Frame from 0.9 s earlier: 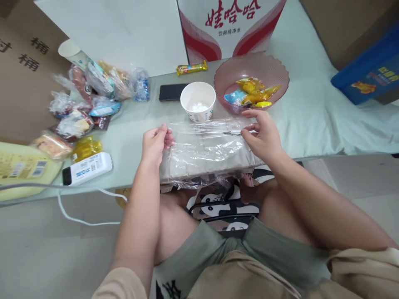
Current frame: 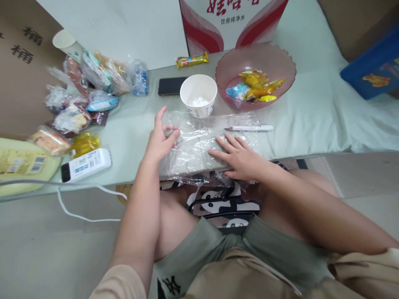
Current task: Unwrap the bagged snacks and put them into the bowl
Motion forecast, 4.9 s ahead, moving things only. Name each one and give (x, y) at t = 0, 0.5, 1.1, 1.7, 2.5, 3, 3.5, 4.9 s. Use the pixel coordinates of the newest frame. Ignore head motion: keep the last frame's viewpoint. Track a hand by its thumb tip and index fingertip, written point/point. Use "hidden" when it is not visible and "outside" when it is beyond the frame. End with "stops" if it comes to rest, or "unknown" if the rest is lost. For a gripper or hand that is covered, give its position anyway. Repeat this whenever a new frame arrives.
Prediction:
clear plastic wrap sheet: (204, 149) (206, 152) (205, 152) (201, 158) (200, 147) (204, 165) (200, 162) (206, 134)
left hand: (180, 131)/(166, 110) (191, 150)/(190, 140) (186, 153)/(184, 136) (174, 145)/(170, 147) (163, 124)/(162, 132) (186, 135)/(180, 144) (175, 125)/(175, 129) (193, 135)/(189, 130)
right hand: (225, 171)/(208, 151) (223, 153)/(215, 138) (232, 150)/(227, 138) (240, 139)/(239, 146) (236, 137)/(239, 108) (224, 147)/(221, 129) (205, 168)/(210, 169) (218, 132)/(214, 122)

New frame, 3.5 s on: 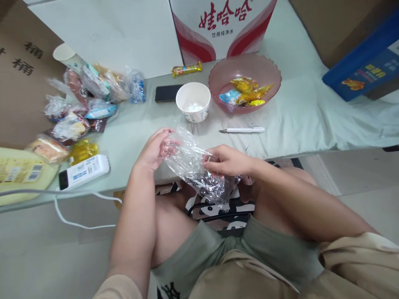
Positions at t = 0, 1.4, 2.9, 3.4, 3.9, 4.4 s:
clear plastic wrap sheet: (196, 164) (201, 138) (198, 141) (202, 149) (210, 130) (201, 136)
left hand: (172, 130)/(172, 133) (189, 138)/(185, 134) (195, 144)/(191, 138) (190, 148)/(187, 143) (183, 137)/(171, 134) (206, 146)/(204, 135)
right hand: (201, 169)/(206, 170) (212, 135)/(208, 125) (209, 142)/(207, 139) (212, 142)/(215, 141) (218, 135)/(224, 133) (204, 146)/(203, 150)

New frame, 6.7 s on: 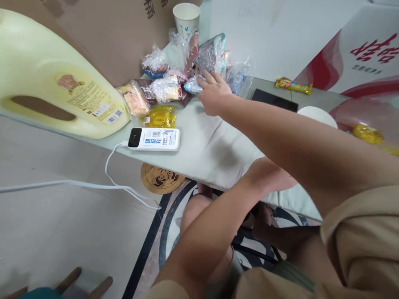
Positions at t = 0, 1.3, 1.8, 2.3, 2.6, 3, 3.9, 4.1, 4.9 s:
light blue snack packet: (196, 84) (375, 165) (369, 178) (359, 200) (353, 201) (349, 198) (338, 176) (335, 176) (326, 174)
clear plastic snack wrapping: (195, 84) outside (395, 188) (389, 217) (389, 221) (383, 216) (369, 188) (368, 188) (362, 189)
white utility knife: (334, 177) (334, 177) (334, 177) (334, 177) (334, 177) (334, 177) (334, 177) (328, 172) (326, 197)
right hand: (188, 107)/(192, 102) (368, 191)/(388, 172) (340, 185)/(342, 175) (323, 193)/(326, 186) (324, 194)/(326, 187) (321, 193)/(324, 185) (339, 192)/(332, 181) (344, 189)/(339, 175) (341, 214)/(342, 229)

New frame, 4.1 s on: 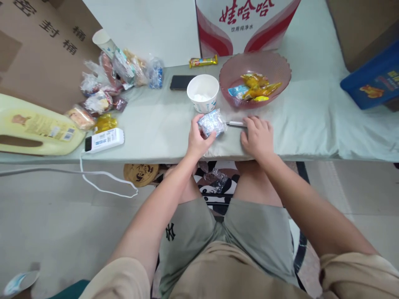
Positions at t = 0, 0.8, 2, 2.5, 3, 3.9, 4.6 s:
light blue snack packet: (212, 124) (212, 125) (220, 136) (216, 136) (214, 132) (221, 140) (223, 142)
clear plastic snack wrapping: (212, 124) (213, 125) (217, 133) (201, 130) (200, 129) (207, 140) (211, 143)
white utility knife: (242, 124) (229, 142) (259, 126) stops
left hand: (218, 133)/(204, 117) (215, 133)/(206, 121) (217, 132)/(210, 127) (185, 126)/(185, 127) (181, 120)/(182, 122) (184, 127)/(184, 122) (196, 136)/(201, 123)
right hand: (243, 132)/(240, 123) (230, 149)/(237, 160) (225, 143)/(218, 130) (235, 141)/(234, 130) (224, 136)/(222, 127) (227, 162)/(220, 155) (229, 149)/(227, 131)

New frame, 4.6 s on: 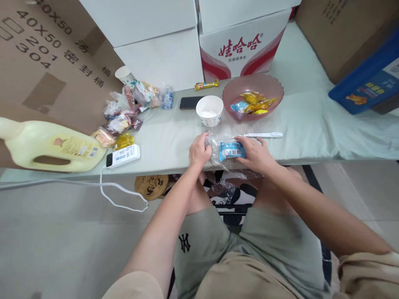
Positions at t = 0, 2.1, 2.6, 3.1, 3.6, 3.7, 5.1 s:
light blue snack packet: (231, 150) hidden hidden (296, 203) (255, 85) (240, 93) (240, 93)
clear plastic snack wrapping: (219, 152) (235, 156) (236, 157) (233, 152) (233, 148) (233, 150) (223, 152)
left hand: (205, 147)/(209, 135) (200, 145)/(208, 137) (201, 145)/(208, 137) (203, 146)/(207, 135) (202, 146)/(208, 135) (202, 146)/(208, 135) (205, 157)/(206, 148)

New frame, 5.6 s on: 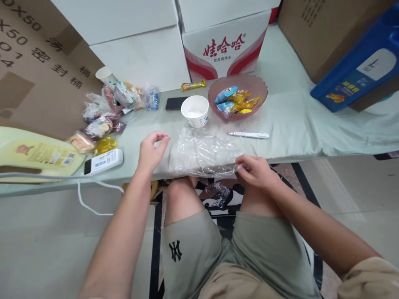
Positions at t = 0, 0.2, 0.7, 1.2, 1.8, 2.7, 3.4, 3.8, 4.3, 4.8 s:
clear plastic snack wrapping: (206, 154) (212, 154) (209, 153) (205, 154) (209, 155) (208, 165) (214, 163) (216, 169) (217, 165) (219, 198)
left hand: (171, 142)/(173, 142) (189, 174)/(191, 161) (179, 153)/(179, 158) (167, 143)/(168, 145) (182, 148)/(176, 141) (182, 157)/(185, 143) (194, 144)/(191, 132) (206, 165)/(196, 152) (205, 179)/(210, 176) (207, 170)/(206, 171)
right hand: (238, 166)/(234, 166) (239, 160)/(238, 159) (244, 153)/(246, 144) (241, 151)/(235, 156) (242, 155)/(244, 150) (236, 182)/(235, 164) (218, 165)/(220, 167) (225, 174)/(241, 151) (235, 180)/(228, 178) (228, 191)/(228, 173)

